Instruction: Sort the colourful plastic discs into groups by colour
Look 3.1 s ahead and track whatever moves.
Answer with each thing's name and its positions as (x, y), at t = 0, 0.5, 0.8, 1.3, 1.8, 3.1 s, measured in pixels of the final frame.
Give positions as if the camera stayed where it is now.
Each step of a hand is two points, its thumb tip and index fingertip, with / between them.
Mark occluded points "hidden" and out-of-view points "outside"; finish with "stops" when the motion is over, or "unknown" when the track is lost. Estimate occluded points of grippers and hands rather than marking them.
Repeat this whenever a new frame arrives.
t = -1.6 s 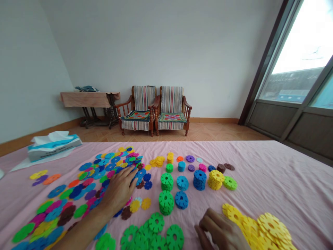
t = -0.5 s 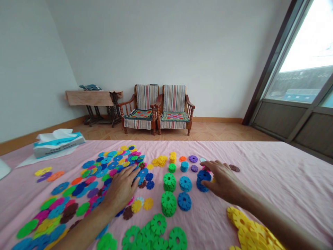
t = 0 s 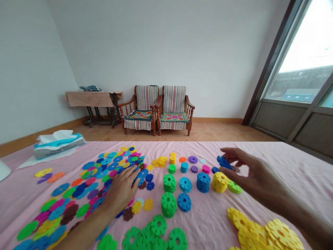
dark blue plastic disc: (224, 162) (213, 186) (207, 207) (203, 219) stops
left hand: (139, 179)/(141, 170) (139, 179)/(140, 170) (138, 179)/(140, 170) (139, 179)/(141, 170) (138, 179)/(143, 174) (116, 164)/(114, 163)
right hand: (220, 166)/(220, 153) (213, 193)/(210, 175) (210, 216)/(204, 195) (214, 198)/(208, 194) (211, 226)/(203, 214) (208, 229)/(195, 210)

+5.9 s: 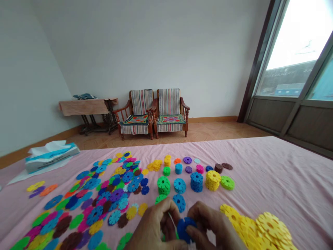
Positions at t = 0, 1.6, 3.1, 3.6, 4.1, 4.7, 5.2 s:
dark blue plastic disc: hidden hidden (179, 222) (197, 214) (197, 219) stops
dark blue plastic disc: (134, 185) (134, 185) (134, 185) (134, 185) (134, 185) (139, 181) (136, 176)
left hand: (185, 246)/(176, 224) (115, 175)/(114, 175) (181, 212)/(171, 226) (140, 170)/(140, 174) (131, 175)/(133, 174) (141, 185)/(143, 178) (138, 178)/(136, 176)

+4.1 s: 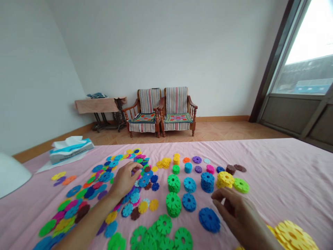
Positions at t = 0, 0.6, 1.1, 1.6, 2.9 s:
dark blue plastic disc: (144, 181) (150, 177) (147, 172) (200, 232) (210, 219)
left hand: (142, 171)/(144, 170) (151, 181)/(153, 174) (149, 174)/(147, 172) (199, 231)/(194, 228) (141, 176)/(145, 172)
right hand: (214, 200)/(214, 206) (213, 203)/(211, 204) (211, 204)/(209, 207) (202, 221)/(203, 224) (212, 200)/(210, 203)

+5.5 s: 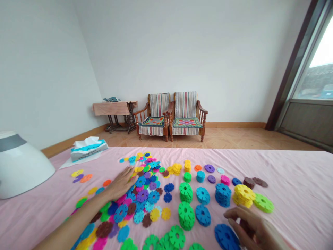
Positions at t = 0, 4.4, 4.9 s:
pile of mixed-colour discs: (127, 196) (134, 197) (138, 195)
left hand: (136, 176)/(136, 169) (117, 194)/(115, 183) (105, 214)/(109, 182)

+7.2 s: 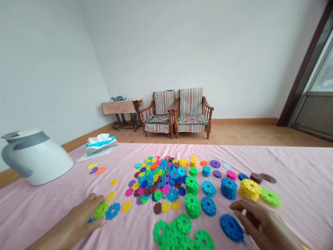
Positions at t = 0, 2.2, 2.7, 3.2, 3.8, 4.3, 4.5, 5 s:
light blue plastic disc: (113, 211) (109, 192) (109, 185) (112, 179) hidden hidden hidden hidden
small yellow plastic disc: (126, 206) (126, 206) (126, 206) (126, 206) (127, 205) (149, 174) hidden hidden
small yellow plastic disc: (110, 196) (114, 194) (114, 189) hidden hidden hidden hidden hidden
left hand: (102, 217)/(106, 204) (113, 198)/(114, 191) (115, 189)/(113, 186) (121, 182)/(117, 181) (128, 209)/(128, 206) (147, 177)/(146, 174) (153, 184)/(156, 179) (163, 184)/(164, 168)

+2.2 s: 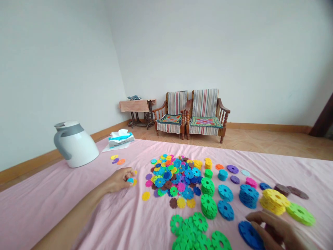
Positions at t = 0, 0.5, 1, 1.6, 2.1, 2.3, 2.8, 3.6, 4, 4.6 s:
light blue plastic disc: (130, 181) (130, 174) (133, 169) hidden hidden hidden hidden hidden hidden hidden
small yellow plastic disc: (146, 196) (146, 196) (146, 196) (147, 194) (167, 169) hidden hidden hidden hidden hidden
left hand: (134, 186)/(134, 180) (135, 179)/(133, 175) (140, 173)/(137, 172) (147, 198)/(147, 194) (165, 171)/(164, 169) (170, 178)/(172, 174) (178, 180)/(179, 165) (178, 182)/(181, 175) (163, 190)/(160, 185) (164, 207)/(168, 212)

